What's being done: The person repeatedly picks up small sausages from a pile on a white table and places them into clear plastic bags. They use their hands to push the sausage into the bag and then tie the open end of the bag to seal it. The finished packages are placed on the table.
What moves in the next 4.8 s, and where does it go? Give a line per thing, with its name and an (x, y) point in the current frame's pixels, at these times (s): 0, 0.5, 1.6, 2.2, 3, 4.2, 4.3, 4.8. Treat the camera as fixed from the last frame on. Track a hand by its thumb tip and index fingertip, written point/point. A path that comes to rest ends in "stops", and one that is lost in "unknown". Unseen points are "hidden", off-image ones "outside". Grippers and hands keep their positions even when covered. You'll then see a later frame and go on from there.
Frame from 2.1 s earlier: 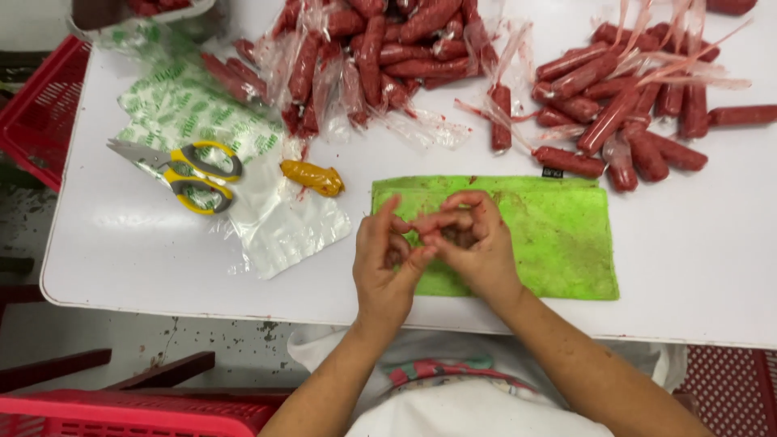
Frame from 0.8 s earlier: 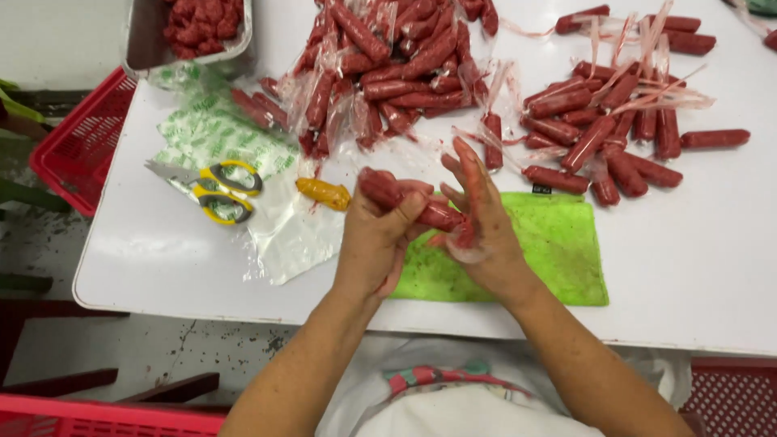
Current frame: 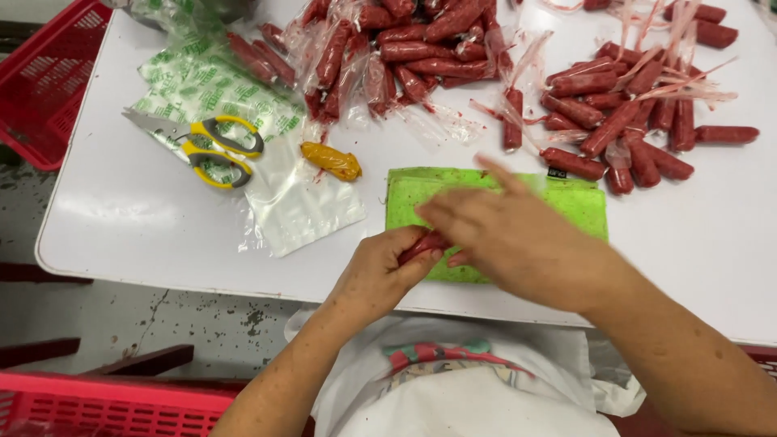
red sausage in clear plastic: (422, 248) (410, 250) hidden (416, 201) (488, 235) (459, 249) (457, 252) (441, 295)
left hand: (434, 251)/(424, 266) (424, 255)/(402, 261) unknown
right hand: (467, 247)/(414, 217) (429, 245)/(434, 249) outside (380, 126)/(385, 153) (527, 223)/(506, 247) (447, 299)/(444, 291) (457, 304)/(443, 297) (503, 260)/(504, 261)

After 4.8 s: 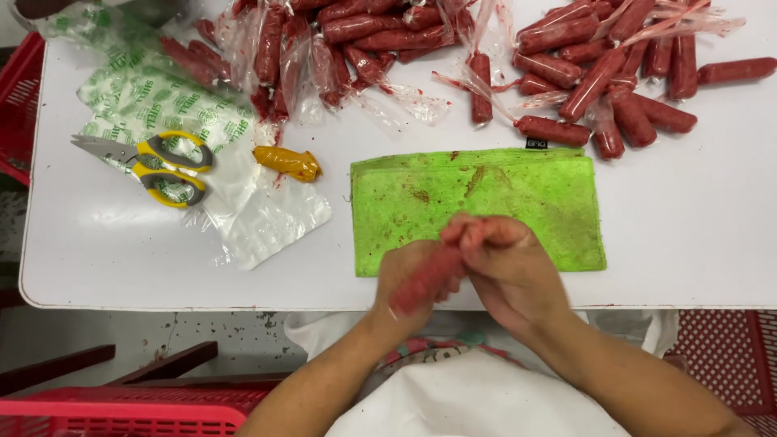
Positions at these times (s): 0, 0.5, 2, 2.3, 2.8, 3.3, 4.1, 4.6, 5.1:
red sausage in clear plastic: (426, 279) (447, 229) (612, 56) (594, 34) stops
red sausage in clear plastic: hidden hidden hidden (392, 38) (363, 229) (337, 252) (208, 266) (191, 111) (327, 273)
left hand: (453, 264)/(451, 279) (443, 224)/(441, 238) outside (384, 72)/(370, 69) (376, 230)/(371, 240) (370, 242)/(388, 209) (232, 240)/(250, 247) (185, 106)/(197, 87) (325, 240)/(348, 234)
right hand: (465, 252)/(467, 253) (458, 225)/(457, 237) (570, 85)/(593, 21) (430, 127)/(420, 94) (409, 214)/(395, 209) (371, 206)/(365, 214) outside (203, 109)/(189, 108) (384, 210)/(377, 219)

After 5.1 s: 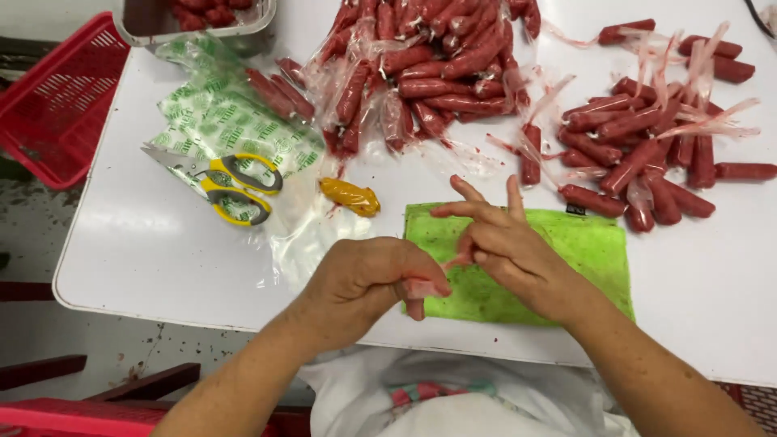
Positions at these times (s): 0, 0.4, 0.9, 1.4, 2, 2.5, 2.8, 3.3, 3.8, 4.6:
red sausage in clear plastic: (415, 301) (463, 264) (472, 263) (459, 232) (466, 260) (475, 246) (554, 211) (689, 131) stops
red sausage in clear plastic: hidden hidden hidden hidden hidden hidden hidden (492, 176) (456, 275) (412, 288)
left hand: (429, 270)/(446, 267) (487, 243)/(486, 246) (463, 335)/(479, 351) (492, 270)/(493, 285) (490, 292)/(475, 267) (498, 241)/(500, 247) (480, 109)/(478, 98) (487, 173)/(498, 160) (470, 288)/(446, 298) (428, 315)/(452, 298)
right hand: (473, 248)/(453, 255) (514, 253)/(494, 270) (465, 330)/(461, 325) (495, 255)/(495, 255) (484, 263)/(472, 249) (478, 247)/(475, 252) (567, 169)/(548, 177) (534, 165)/(511, 138) (499, 283)/(458, 254) (445, 240)/(450, 253)

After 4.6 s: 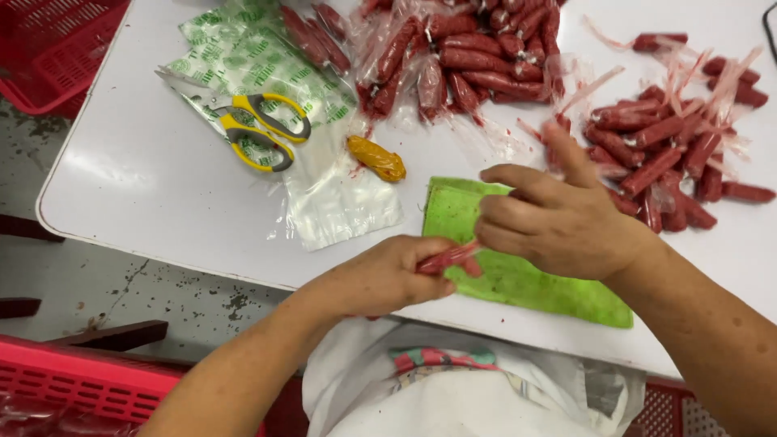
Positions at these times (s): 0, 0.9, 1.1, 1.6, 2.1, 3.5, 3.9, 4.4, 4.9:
red sausage in clear plastic: (437, 261) (346, 186) (334, 115) (424, 243) (444, 302) (511, 235) (652, 177) stops
red sausage in clear plastic: hidden hidden hidden hidden hidden (512, 56) (490, 52) (546, 239) (509, 276)
left hand: (453, 288)/(476, 275) (325, 139)/(340, 141) (334, 90)/(341, 68) (437, 212)/(447, 206) (480, 276)/(482, 295) (540, 214)/(543, 215) (464, 76)/(468, 63) (491, 256)/(494, 243) (497, 277)/(481, 288)
right hand: (486, 213)/(487, 228) outside (321, 48)/(349, 3) (516, 199)/(507, 225) (545, 292)/(527, 300) (512, 213)/(511, 222) (674, 153)/(714, 108) (570, 161)/(539, 141) (516, 266)/(507, 261)

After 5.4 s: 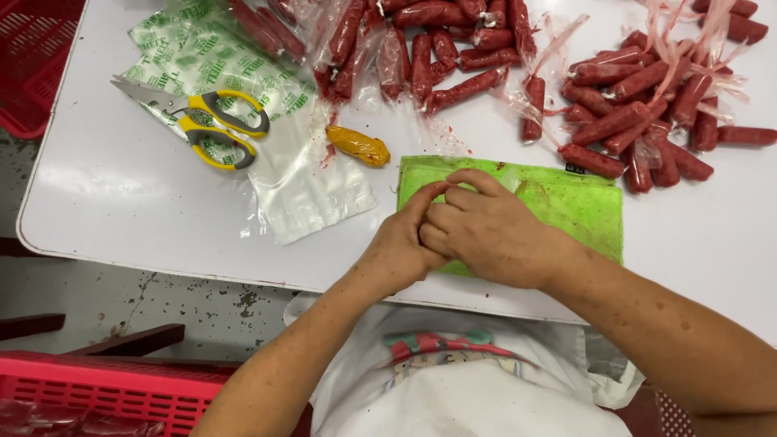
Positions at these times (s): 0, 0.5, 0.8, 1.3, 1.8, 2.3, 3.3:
red sausage in clear plastic: (425, 237) (376, 267) (366, 262) (272, 210) (215, 153) (346, 118) (497, 198)
left hand: (445, 262)/(445, 192) (422, 258)/(408, 176) (423, 268)/(423, 250) (367, 208)/(372, 143) (295, 184)/(301, 177) (385, 135)/(393, 136) (500, 239)/(508, 250)
right hand: (426, 236)/(439, 233) (413, 239)/(421, 239) (429, 223)/(425, 233) (368, 179)/(364, 182) outside (402, 148)/(406, 175) (515, 214)/(520, 210)

